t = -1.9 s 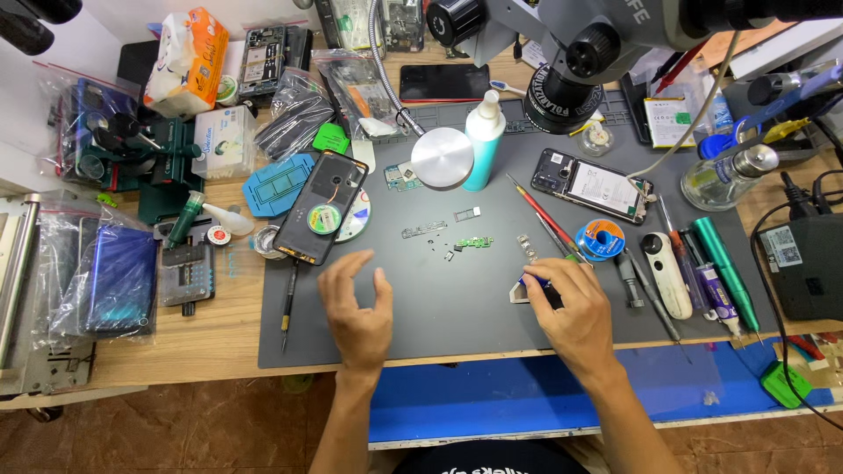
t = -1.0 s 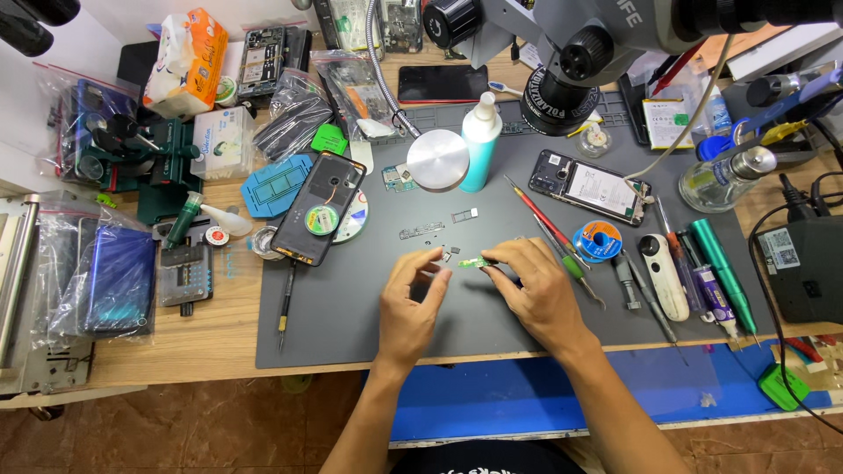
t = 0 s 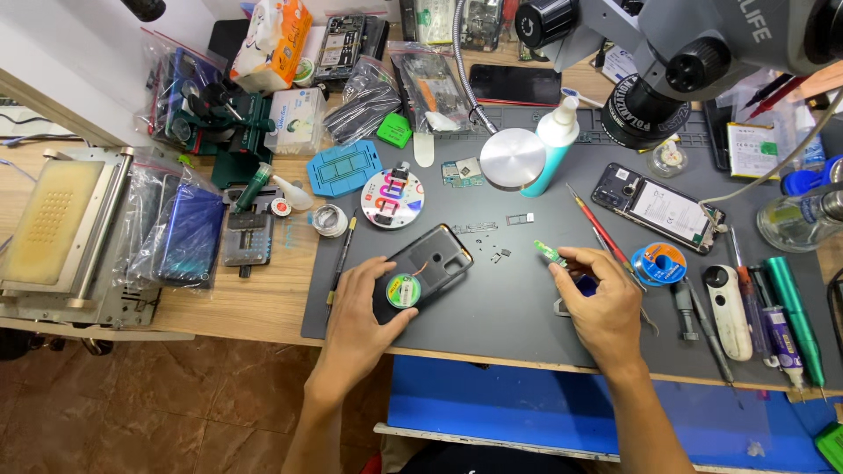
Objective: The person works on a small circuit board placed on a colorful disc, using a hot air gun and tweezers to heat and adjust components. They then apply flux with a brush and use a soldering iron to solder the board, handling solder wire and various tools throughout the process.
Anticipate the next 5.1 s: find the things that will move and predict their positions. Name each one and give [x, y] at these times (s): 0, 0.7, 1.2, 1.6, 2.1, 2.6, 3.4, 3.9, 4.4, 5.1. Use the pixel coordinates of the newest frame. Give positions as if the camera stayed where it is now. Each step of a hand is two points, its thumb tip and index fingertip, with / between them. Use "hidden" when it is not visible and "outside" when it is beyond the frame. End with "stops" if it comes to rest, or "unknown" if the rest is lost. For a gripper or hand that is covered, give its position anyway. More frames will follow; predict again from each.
small green circuit board: [549, 253] [546, 267] [587, 297] [575, 296] [591, 289] [596, 289] [519, 307] [518, 293] stops
black phone back cover: [416, 274] [379, 279] [392, 280] stops
green solder wick spool: [403, 291] [362, 289] stops
colorful disc board holder: [393, 199] [393, 199] [400, 190] [427, 195] [509, 311] [501, 308] [509, 307] [506, 290] stops
left hand: [415, 314]/[394, 267] [386, 279]/[358, 230] [418, 214]/[385, 165] [445, 230]/[419, 164] [519, 342]/[524, 275] [498, 243]/[495, 240] [494, 312]/[485, 278] [494, 331]/[486, 250] [512, 329]/[492, 254] [521, 319]/[520, 263]
right hand: [553, 266]/[560, 253] [553, 279]/[555, 262] [596, 313]/[598, 293] [583, 308]/[586, 289] [600, 301]/[607, 284] [606, 305]/[609, 285] [515, 341]/[531, 314] [533, 320]/[549, 268] [546, 331]/[554, 325] [551, 317]/[560, 277]

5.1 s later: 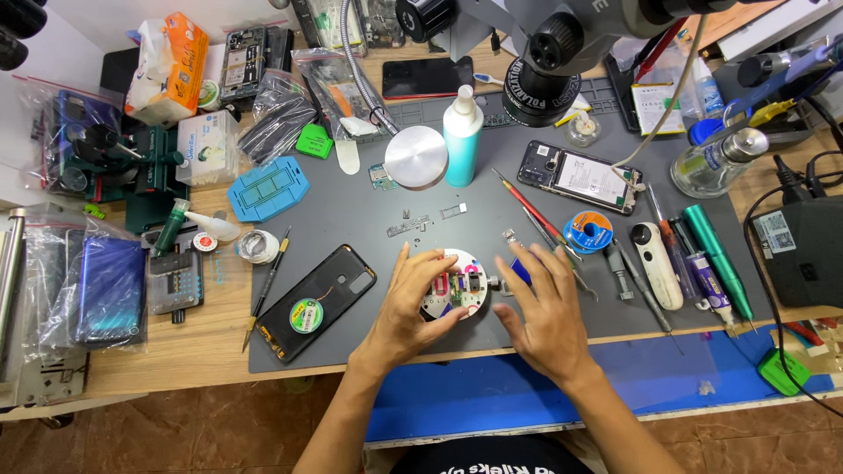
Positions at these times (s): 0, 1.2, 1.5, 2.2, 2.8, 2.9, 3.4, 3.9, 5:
left hand: [466, 312]/[455, 257] [455, 304]/[435, 245] [454, 304]/[433, 244] [454, 308]/[433, 244] [456, 318]/[439, 249] stops
right hand: [491, 305]/[496, 263] [490, 299]/[505, 299] [484, 298]/[492, 279] [490, 296]/[496, 261] [488, 297]/[492, 268] [489, 298]/[492, 270] [490, 297]/[492, 273] [488, 295]/[494, 271] [480, 296]/[486, 270]

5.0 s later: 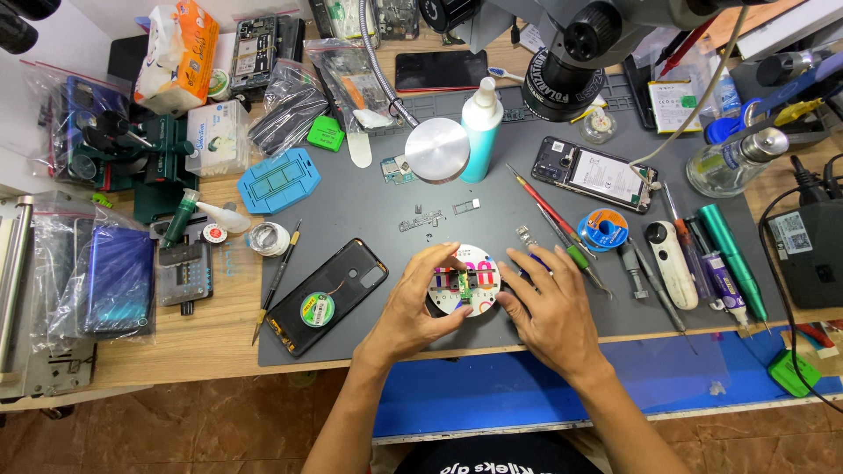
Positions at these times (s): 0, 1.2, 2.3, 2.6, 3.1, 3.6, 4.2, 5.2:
right hand: [495, 292]/[500, 266] [504, 284]/[506, 264] stops

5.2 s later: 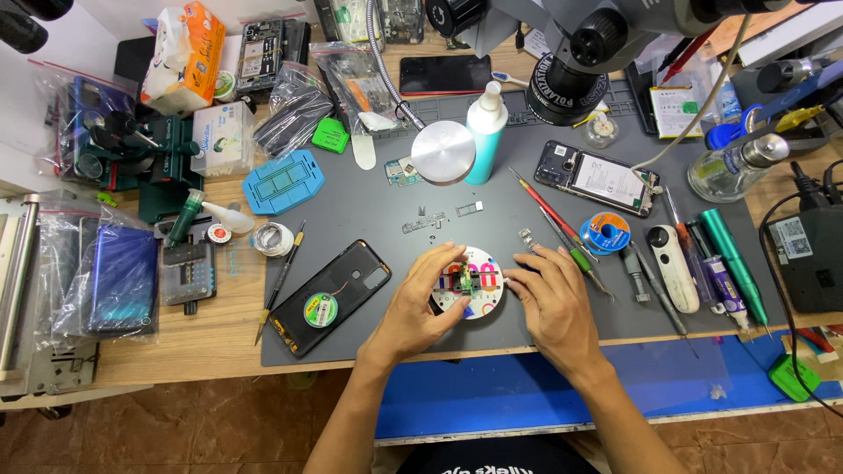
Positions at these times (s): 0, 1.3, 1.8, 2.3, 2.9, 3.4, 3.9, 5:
green-grip tweezers: [580, 259] [580, 259] [580, 259] [580, 259] [580, 259] [580, 259] [566, 263] [394, 275]
left hand: [466, 303]/[463, 249] [466, 305]/[462, 251] [467, 305]/[463, 252] [479, 321]/[458, 249] [484, 325]/[462, 250] [466, 300]/[445, 250] [422, 277]/[432, 256] [373, 275]/[380, 268]
right hand: [509, 283]/[506, 273] [507, 282]/[507, 272] [507, 283]/[506, 272] [509, 284]/[510, 263] [688, 273]/[691, 257] [595, 281]/[602, 270] [570, 277]/[580, 263] [780, 190]/[835, 161]

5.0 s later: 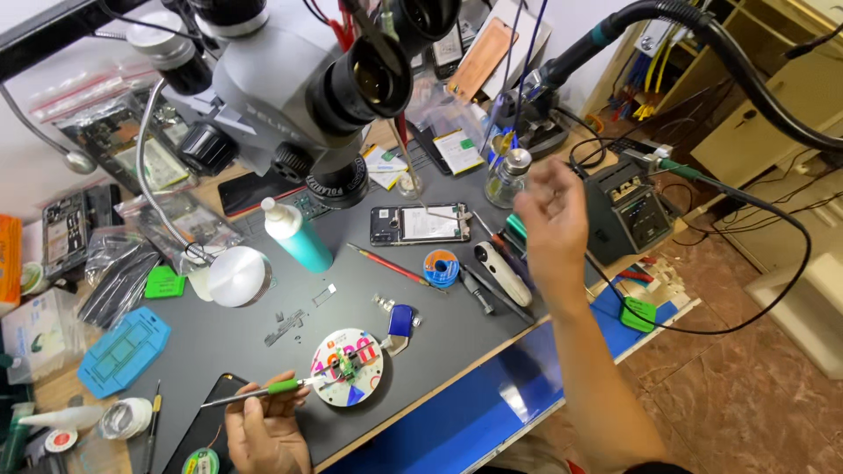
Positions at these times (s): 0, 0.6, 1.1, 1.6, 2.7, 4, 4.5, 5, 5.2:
green-grip tweezers: [277, 387] [288, 377] hidden hidden [744, 101] [264, 395] [273, 394] stops
black hot air gun: [569, 61] [577, 58] [575, 63] [651, 54] hidden hidden [356, 335] [328, 328] [330, 323]
left hand: [252, 399]/[260, 387] [265, 368]/[303, 362] unknown
right hand: [521, 195]/[545, 161] [556, 63]/[596, 45] [555, 68]/[582, 74] outside outside unknown

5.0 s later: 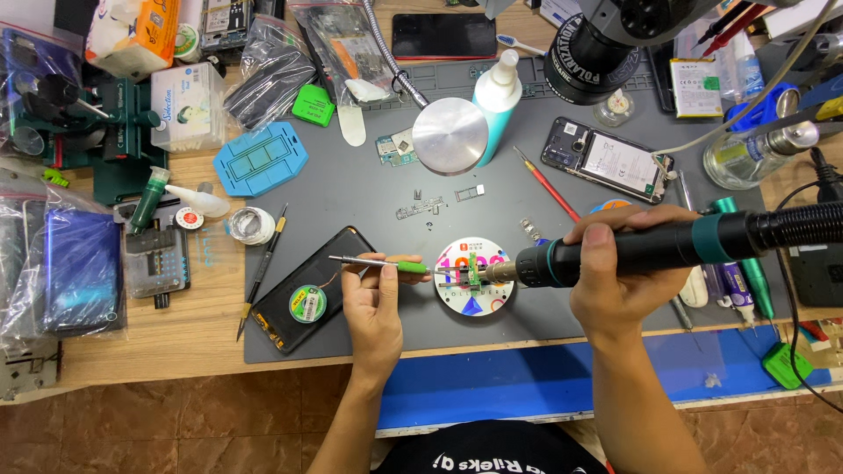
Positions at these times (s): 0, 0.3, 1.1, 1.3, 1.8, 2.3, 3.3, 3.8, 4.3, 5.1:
black hot air gun: [626, 252] [625, 245] [631, 247] [629, 249] [630, 252] [628, 254] [639, 257] stops
left hand: [387, 267]/[385, 263] [388, 267]/[384, 255] [395, 267]/[390, 256] [399, 268]/[390, 256] [400, 269]/[391, 257] [399, 270]/[390, 258] [411, 274]/[391, 258] [413, 277]/[393, 258] [418, 279]/[396, 259] [421, 277]/[399, 260]
right hand: [599, 228]/[640, 224] [593, 224]/[632, 219] [585, 217]/[615, 218] [579, 216]/[610, 219] [573, 222]/[605, 223] [572, 222]/[604, 223] [577, 224]/[610, 224] stops

